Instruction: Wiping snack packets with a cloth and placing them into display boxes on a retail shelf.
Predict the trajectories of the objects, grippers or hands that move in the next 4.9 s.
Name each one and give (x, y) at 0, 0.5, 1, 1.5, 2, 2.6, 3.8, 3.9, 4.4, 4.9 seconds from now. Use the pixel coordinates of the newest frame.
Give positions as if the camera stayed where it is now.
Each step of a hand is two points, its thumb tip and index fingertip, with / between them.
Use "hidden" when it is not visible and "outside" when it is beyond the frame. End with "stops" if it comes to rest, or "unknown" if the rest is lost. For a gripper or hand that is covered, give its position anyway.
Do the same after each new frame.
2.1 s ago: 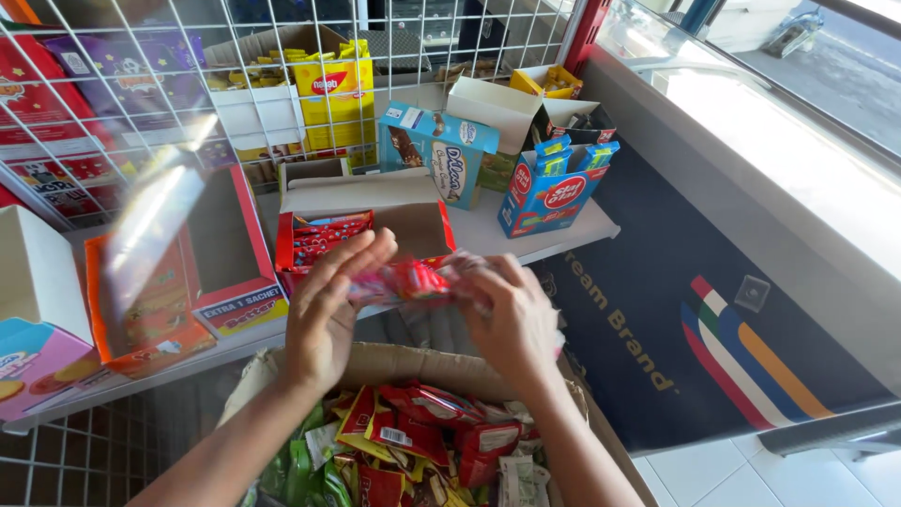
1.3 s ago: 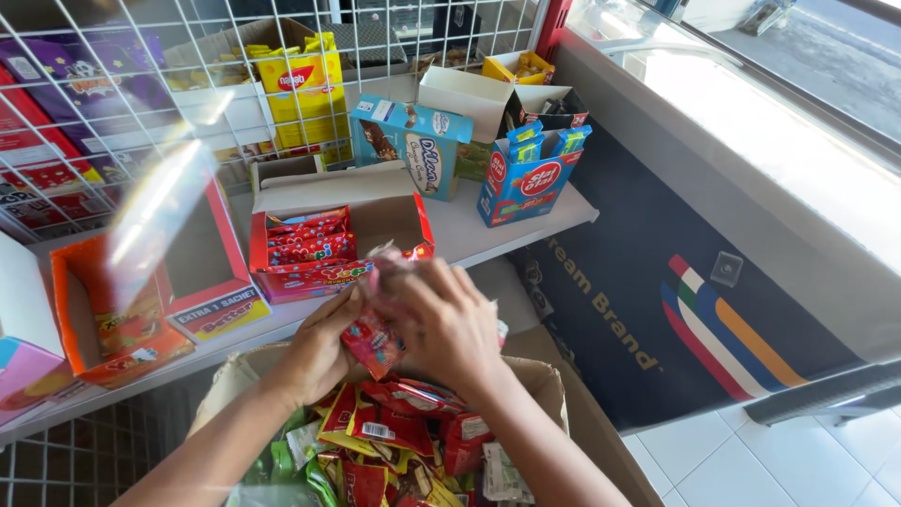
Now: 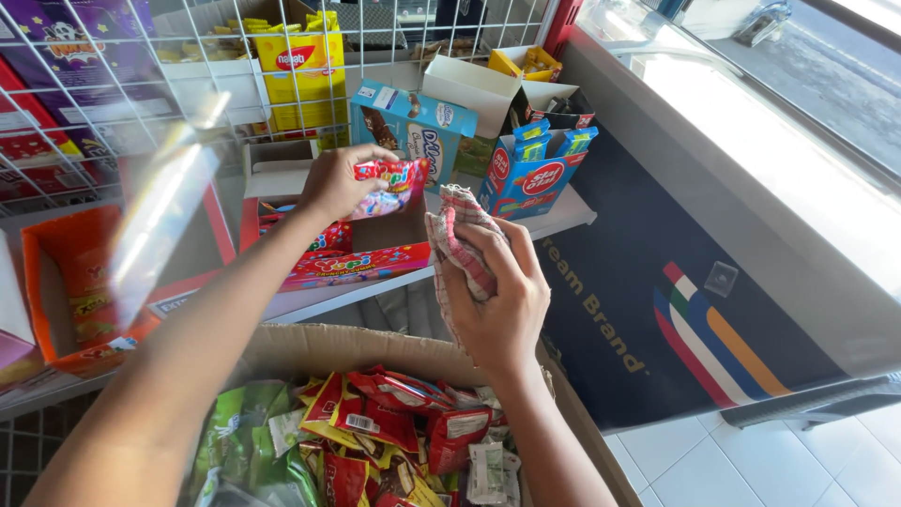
red and white checked cloth: (462, 246) (458, 251) (464, 249) (459, 250) (462, 252) (458, 266) (386, 309) (365, 339) (472, 351) (403, 341)
red Yupi candy packet: (386, 187) (387, 209) (396, 199) (392, 217) (386, 215) (378, 212) stops
red Yupi candy packet: (401, 389) (401, 389) (401, 389) (401, 389) (401, 389) (418, 402) (394, 293) (400, 290) (387, 311) (340, 284)
left hand: (387, 191)/(394, 165) (381, 207)/(383, 186) (388, 191)/(393, 188) (392, 208)/(394, 183) (399, 209)/(391, 182) (393, 398)/(392, 379) (331, 270)/(393, 260) (326, 272)/(387, 247) (313, 260)/(389, 246) (289, 277)/(368, 272)
right hand: (450, 262)/(461, 225) (448, 264)/(457, 231) (450, 264)/(460, 232) (447, 267)/(456, 234) (452, 265)/(461, 230) (448, 272)/(458, 242) (395, 342)/(388, 312) (380, 363)/(371, 340) (434, 296)/(442, 273) (340, 383)/(324, 371)

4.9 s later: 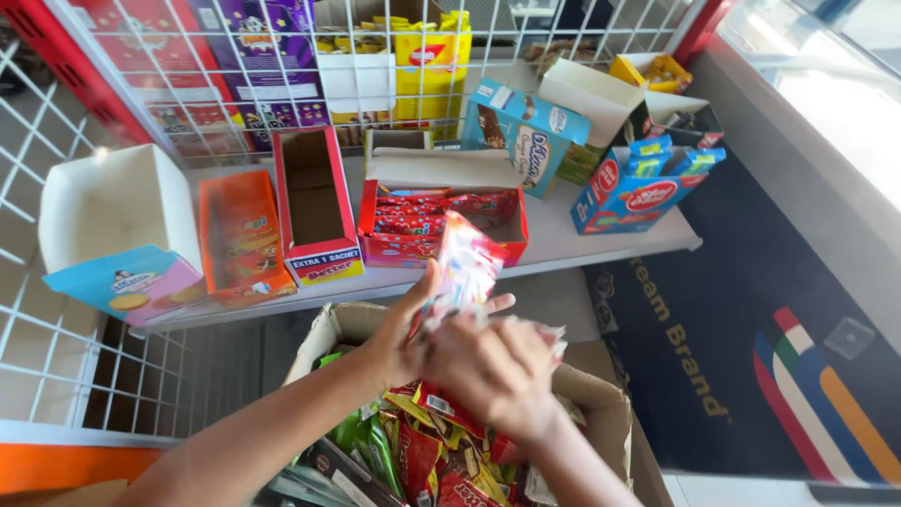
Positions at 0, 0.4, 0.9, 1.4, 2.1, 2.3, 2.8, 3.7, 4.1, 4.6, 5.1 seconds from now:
red and white checked cloth: (514, 338) (508, 267) (502, 281) (495, 273) (445, 298) (466, 357) (507, 335) (494, 270) (502, 264) (519, 263) (629, 211)
red Yupi candy packet: (459, 275) (440, 296) (445, 311) (436, 325) (376, 266) (376, 257) (433, 282) (441, 258) (437, 254) (451, 271) (471, 219)
left hand: (420, 261)/(481, 267) (434, 275)/(478, 293) (441, 279)/(482, 297) (436, 274)/(467, 309) (374, 237)/(420, 202) (357, 228)/(399, 182) (364, 228)/(439, 231) (413, 252)/(466, 251) (405, 245)/(457, 245) (436, 267)/(468, 264) (422, 253)/(417, 232)
right hand: (450, 362)/(443, 349) (499, 286)/(508, 256) (504, 289)/(506, 261) (498, 301)/(492, 266) (443, 321)/(445, 286) (452, 305)/(453, 285) (494, 296)/(501, 278) (497, 283)/(495, 251) (499, 267)/(501, 246) (496, 263)/(507, 218) (520, 225)/(519, 204)

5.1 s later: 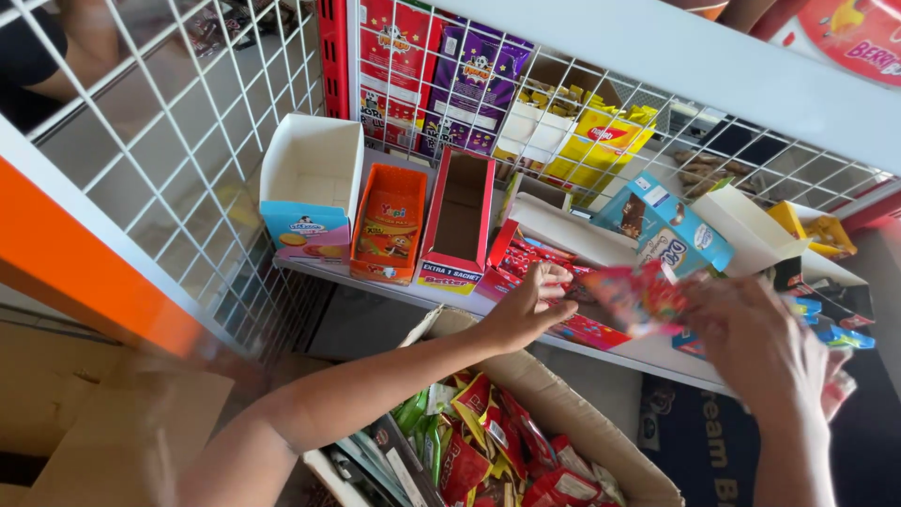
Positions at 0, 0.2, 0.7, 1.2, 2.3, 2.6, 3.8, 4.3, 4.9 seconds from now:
red and white checked cloth: (824, 369) (779, 332) (728, 335) (701, 317) (681, 310) (644, 349) (591, 338) (595, 342) (606, 405)
red Yupi candy packet: (636, 297) (619, 273) (612, 285) (596, 285) (608, 300) (608, 300) hidden hidden hidden
red Yupi candy packet: (524, 427) (524, 427) (524, 427) (524, 427) (524, 427) (524, 427) (556, 328) (565, 316) (568, 326)
left hand: (568, 305)/(563, 279) (564, 342)/(566, 294) (556, 353)/(564, 301) (554, 353)/(564, 301) (568, 389)/(570, 374) (514, 443)/(530, 424) (542, 302)/(545, 304) (534, 296)/(534, 304) (519, 290)/(524, 297)
right hand: (684, 325)/(689, 303) (669, 281)/(670, 264) (651, 291)/(652, 285) (629, 277)/(636, 280) (653, 317)/(662, 299) (620, 351)/(626, 334) (590, 343)/(596, 313) (595, 345)/(603, 328) (619, 356)/(615, 341)

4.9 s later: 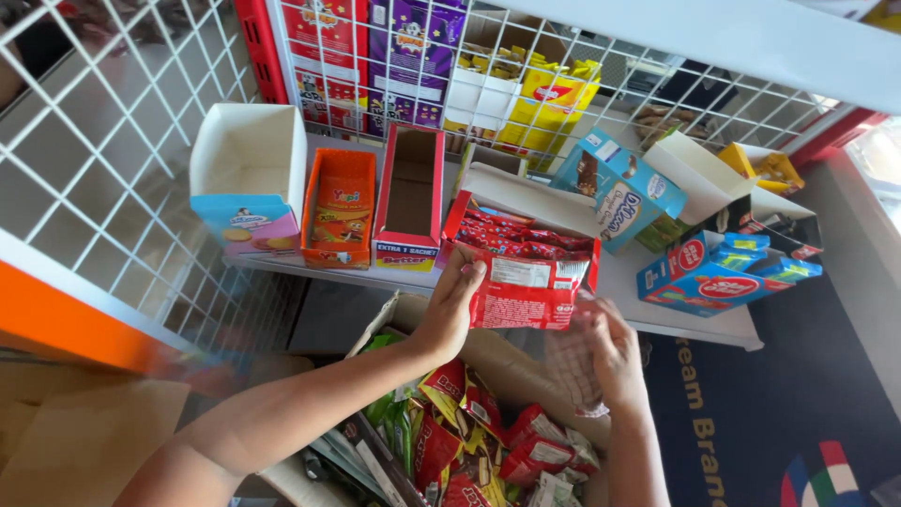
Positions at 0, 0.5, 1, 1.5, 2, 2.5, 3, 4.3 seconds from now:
red and white checked cloth: (574, 363) (599, 320) (580, 326) (602, 311) (553, 312) (551, 375) (550, 365) (676, 236)
red Yupi candy packet: (527, 292) (552, 300) (547, 298) (536, 326) (531, 279) (521, 271) (494, 319) (559, 248)
left hand: (474, 262)/(481, 269) (482, 266)/(494, 246) (513, 321)/(537, 288) (513, 375)/(544, 299) (506, 298)/(527, 292) (496, 282)/(500, 285) (479, 259)/(531, 254) (523, 330)/(523, 274)
right hand: (582, 314)/(577, 300) (563, 334)/(589, 318) (577, 342)/(568, 320) (594, 324)/(596, 296) (552, 334)/(548, 318) (548, 329)/(555, 309) (479, 377)/(494, 358) (583, 233)/(566, 227)

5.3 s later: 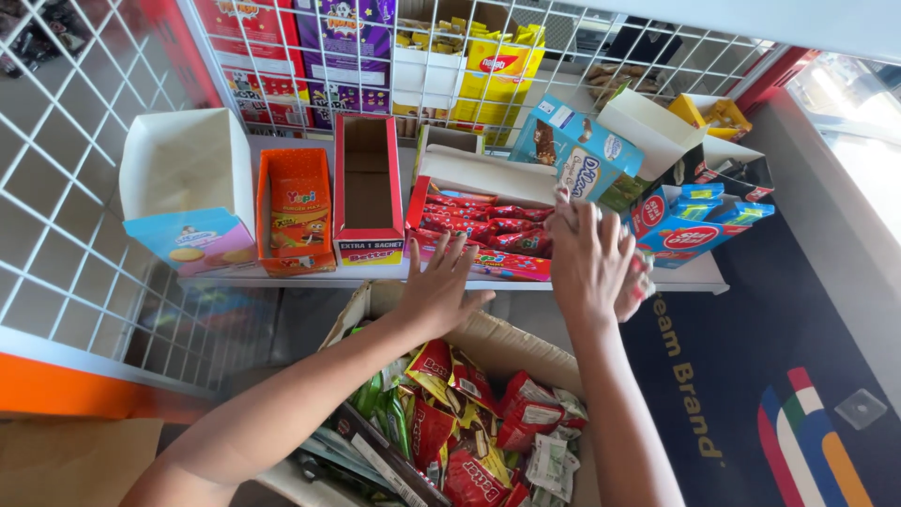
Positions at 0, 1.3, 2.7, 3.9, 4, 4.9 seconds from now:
red and white checked cloth: (626, 275) (614, 362) stops
left hand: (491, 296)/(469, 243) (507, 238)/(519, 196) (503, 187)/(498, 193) (529, 228)/(529, 225) (530, 232)/(530, 228) (521, 219)/(521, 216)
right hand: (561, 234)/(554, 223) (542, 330)/(535, 317) stops

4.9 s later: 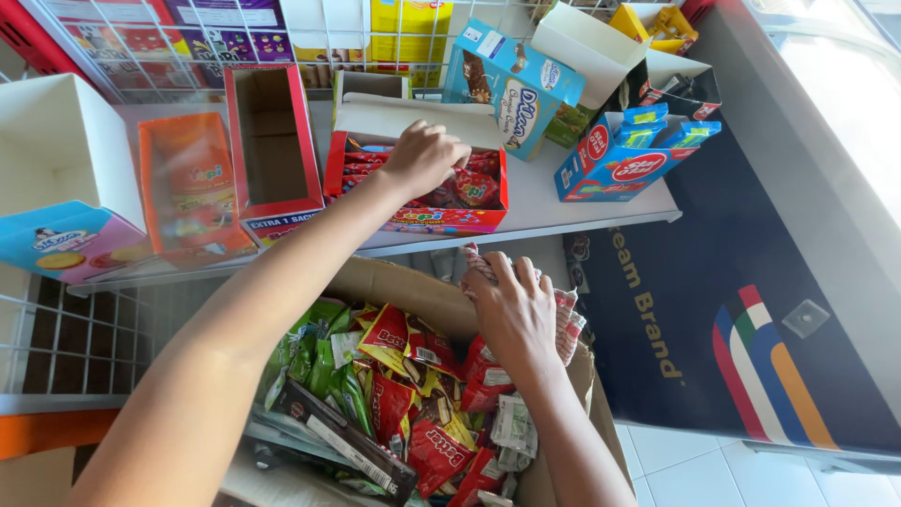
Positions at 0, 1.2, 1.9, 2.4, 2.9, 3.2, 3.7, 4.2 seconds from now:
red and white checked cloth: (563, 317) (550, 219) (557, 211) (560, 208) (593, 217) (575, 250) (423, 278) (427, 281)
red candy packet with white label: (487, 383) (487, 383) (487, 383) (487, 383) (487, 383) (514, 387) (511, 279) (453, 274)
left hand: (458, 170)/(456, 166) (431, 154)/(432, 164) (441, 159)/(443, 166) (439, 160)/(443, 156) (505, 309)/(498, 291) (490, 379)/(491, 365) (426, 270)/(442, 262) (412, 261)/(436, 243)
right hand: (482, 297)/(471, 280) (493, 172)/(498, 175) (495, 172)/(492, 168) (505, 167)/(504, 160) (577, 223)/(597, 180) (553, 263)/(571, 219) (428, 313)/(439, 255) (436, 317)/(432, 271)

